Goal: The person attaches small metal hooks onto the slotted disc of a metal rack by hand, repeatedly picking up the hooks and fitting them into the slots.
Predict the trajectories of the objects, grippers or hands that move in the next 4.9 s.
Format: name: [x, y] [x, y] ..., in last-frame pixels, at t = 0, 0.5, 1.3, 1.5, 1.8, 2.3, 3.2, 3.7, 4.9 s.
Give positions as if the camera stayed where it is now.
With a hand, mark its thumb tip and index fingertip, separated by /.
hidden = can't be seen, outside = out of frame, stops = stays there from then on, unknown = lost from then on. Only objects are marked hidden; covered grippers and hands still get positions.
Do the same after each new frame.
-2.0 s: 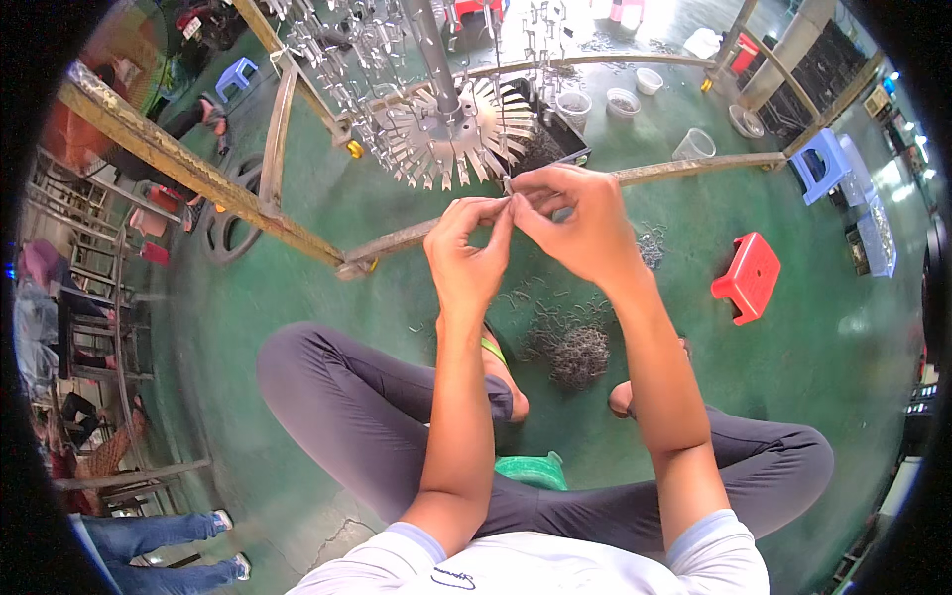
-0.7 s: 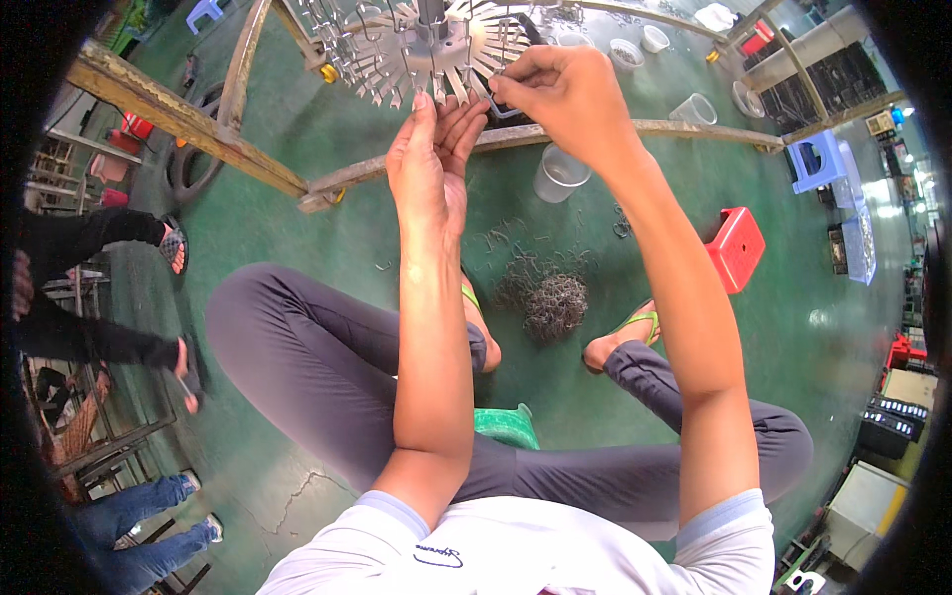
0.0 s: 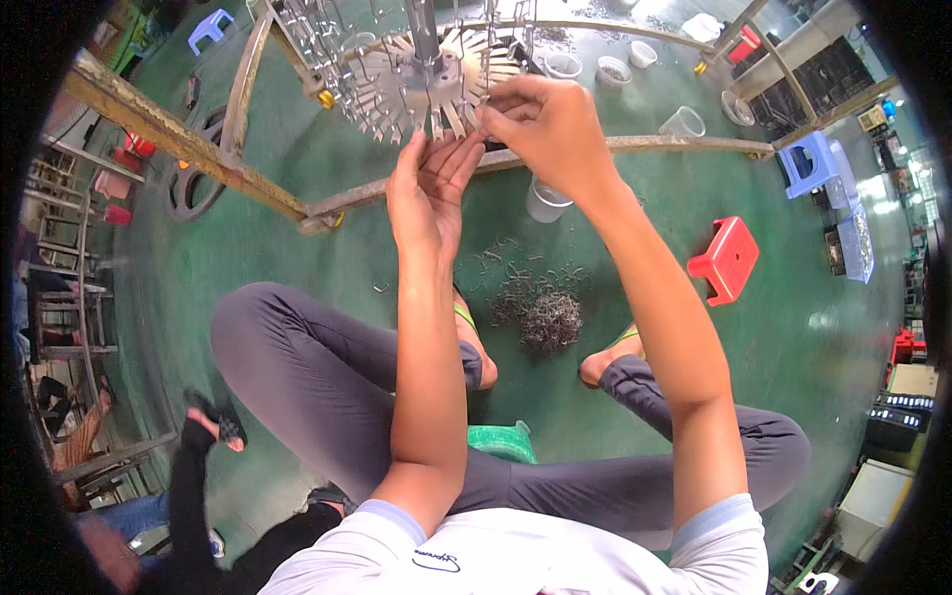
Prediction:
small metal hook: hidden hidden [525, 122] [545, 114] [544, 97] [491, 103] [479, 106] [477, 143] [497, 150]
left hand: [412, 134]/[442, 140] [424, 137]/[447, 140] [520, 129]/[509, 120] [541, 126]/[534, 109] [544, 111]/[535, 100] [495, 121]/[481, 106] [483, 127]/[470, 118] [479, 158]/[470, 144] [487, 147]/[478, 125]
right hand: [488, 115]/[492, 110] [507, 109]/[527, 110] [523, 141]/[524, 138] [550, 141]/[552, 137] [559, 174]/[565, 168] [526, 250]/[526, 246] [527, 222]/[527, 219] [496, 260]/[500, 256] [504, 180]/[504, 163]

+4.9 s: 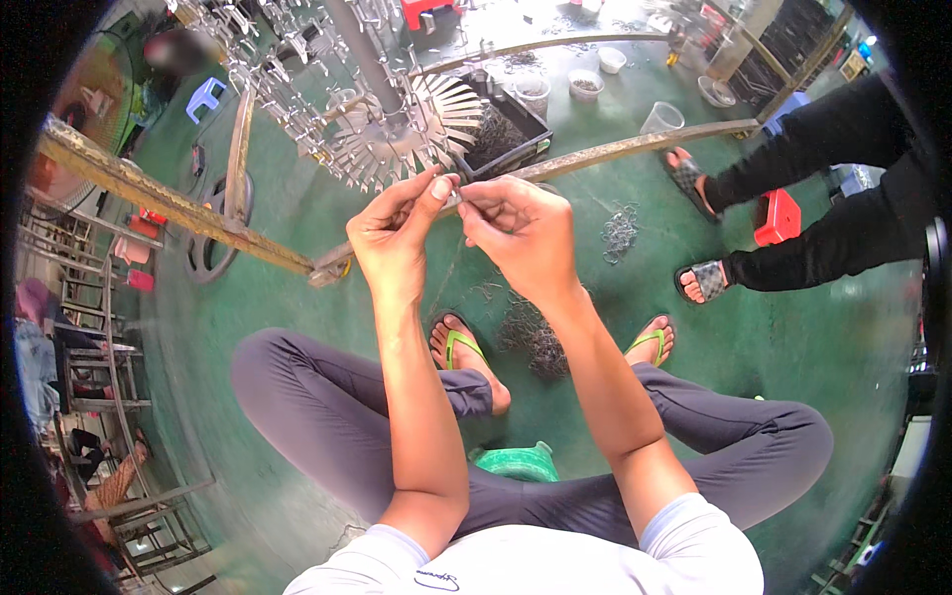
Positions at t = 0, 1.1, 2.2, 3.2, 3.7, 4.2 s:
metal rack with slotted disc: [402, 131] [402, 131] [377, 141] [376, 126] [387, 151] [387, 151]
small metal hook: [454, 187] [463, 157] [435, 148] hidden hidden hidden
left hand: [442, 187]/[434, 168] [466, 171]/[457, 169] [400, 176]/[421, 174] [392, 182]/[414, 179] [405, 191]/[427, 174] [406, 181]/[441, 168]
right hand: [464, 214]/[462, 198] [460, 144]/[467, 140] [444, 150]/[450, 144] [473, 175]/[483, 172] [540, 184]/[545, 178] [447, 94]/[459, 83]

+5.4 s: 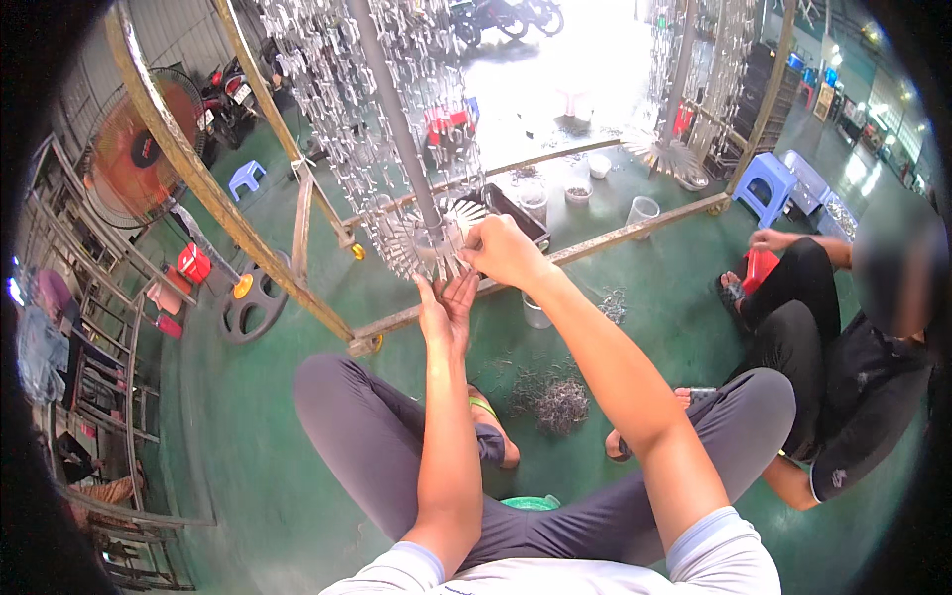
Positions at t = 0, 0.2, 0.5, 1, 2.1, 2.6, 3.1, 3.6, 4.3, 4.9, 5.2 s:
small metal hook: hidden hidden hidden hidden hidden hidden hidden [539, 304] [404, 108] [393, 107] [379, 136]
left hand: [412, 277]/[449, 268] [415, 280]/[450, 271] [415, 277]/[453, 271] [415, 278]/[454, 273] [412, 276]/[449, 267] [431, 289]/[451, 288] [582, 375]/[575, 380] [542, 308]/[530, 315] [410, 110]/[391, 120] [404, 108]/[392, 120] [391, 141]/[384, 152]
right hand: [464, 255]/[470, 250] [467, 259]/[473, 253] [471, 261]/[476, 255] [467, 260]/[474, 252] [473, 258]/[483, 256] [483, 253]/[493, 255] [484, 251]/[494, 252] [498, 242]/[505, 240] stops

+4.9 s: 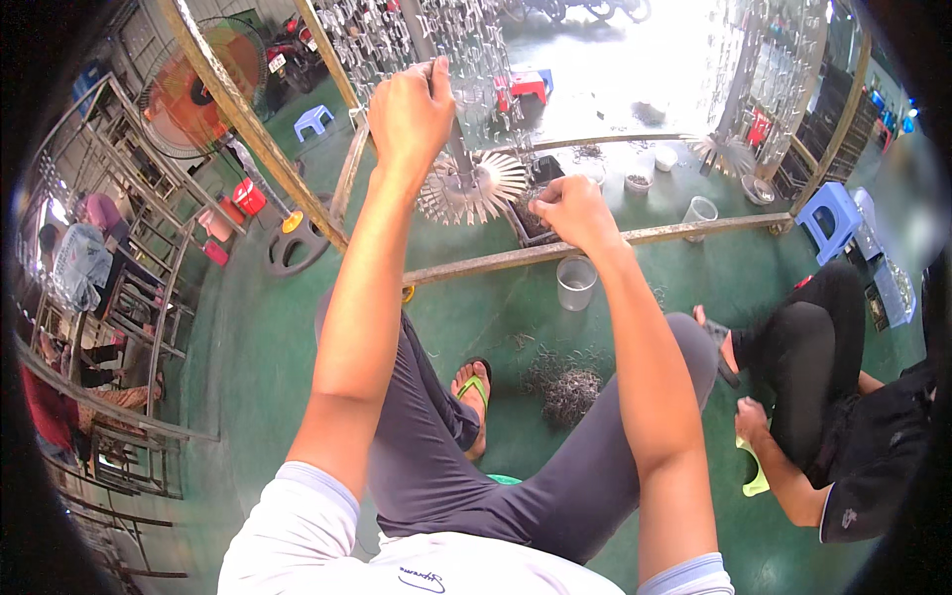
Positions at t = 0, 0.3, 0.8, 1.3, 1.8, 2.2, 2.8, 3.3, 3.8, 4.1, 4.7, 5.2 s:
small metal hook: [434, 62] [415, 88] [479, 199] [488, 217] [488, 214] [488, 212] [489, 209] [485, 211] [498, 231] [495, 230] [500, 220] [496, 207]
left hand: [444, 64]/[435, 75] [426, 94]/[421, 104] [479, 202]/[472, 202] [492, 217]/[490, 229] [483, 226]/[489, 226] [480, 233]/[489, 231] [487, 212]/[482, 208] [482, 214]/[479, 211] [501, 239]/[494, 238] [499, 241]/[498, 240] [503, 234]/[504, 232] [500, 227]/[503, 227]
right hand: [534, 206]/[542, 206] [531, 209]/[538, 207] [529, 211]/[538, 209] [530, 201]/[538, 198] [514, 204]/[523, 200] [499, 212]/[508, 209] [491, 222]/[499, 223] [493, 236]/[491, 225] [499, 230]/[500, 221] [499, 233]/[498, 225] [498, 216]/[504, 213] [500, 206]/[511, 207]

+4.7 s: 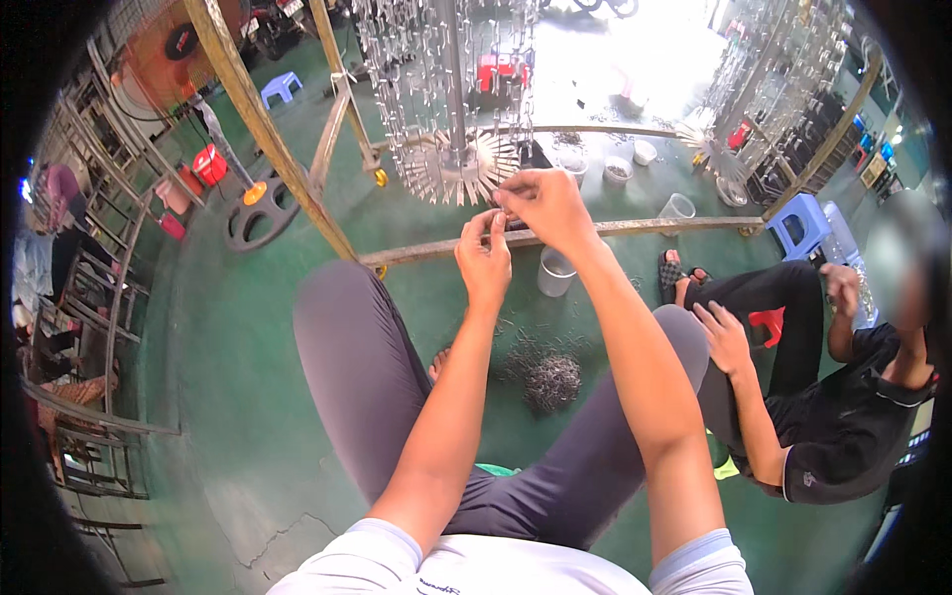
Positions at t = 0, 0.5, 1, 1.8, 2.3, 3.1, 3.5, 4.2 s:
left hand: [498, 217]/[499, 215] [496, 209]/[496, 210] [469, 194]/[483, 195] [472, 198]/[488, 201] [491, 200]/[503, 204] [494, 218]/[503, 218] [518, 217]/[513, 209] [509, 228]/[507, 216]
right hand: [501, 199]/[505, 195] [500, 188]/[509, 190] [506, 184]/[514, 186] [512, 192]/[519, 195] [514, 192]/[521, 190] [514, 229]/[521, 229] [519, 234]/[526, 239] [510, 238]/[519, 241]

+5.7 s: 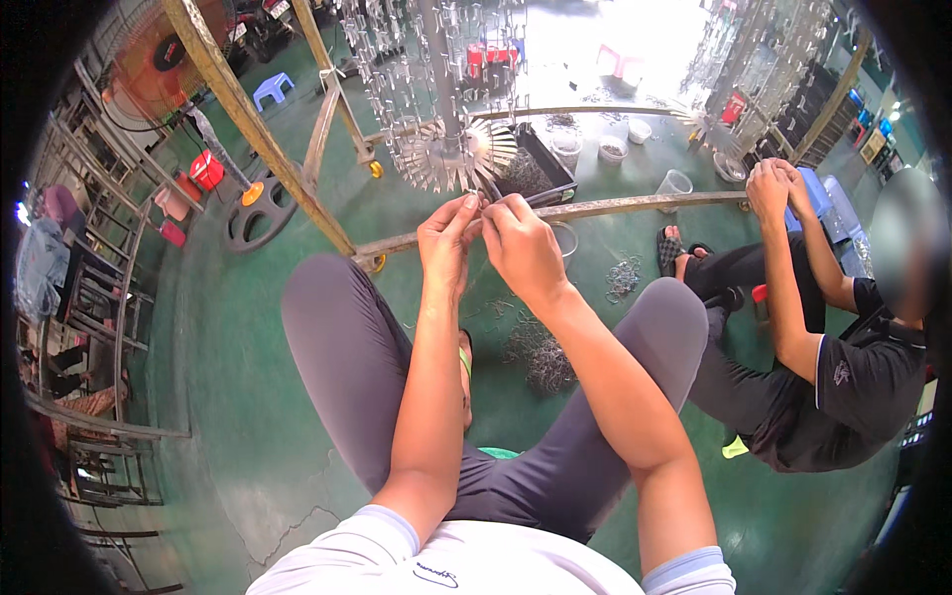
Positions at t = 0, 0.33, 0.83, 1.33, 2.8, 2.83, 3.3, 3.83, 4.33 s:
small metal hook: [480, 201] [481, 200] [485, 204] [481, 198] [483, 207] [482, 208] [487, 182] [489, 170] [493, 175]
left hand: [469, 202]/[475, 196] [468, 201]/[475, 195] [474, 206]/[481, 199] [471, 202]/[480, 194] [490, 218]/[490, 218] [488, 218]/[489, 218] [450, 191]/[462, 186] [452, 185]/[467, 182] [453, 188]/[471, 184]
right hand: [488, 219]/[491, 215] [487, 222]/[489, 213] [497, 204]/[500, 198] [491, 211]/[488, 202] [481, 197]/[492, 195] [480, 197]/[491, 196] [491, 183]/[501, 183] [494, 169]/[500, 167] [497, 176]/[506, 175]

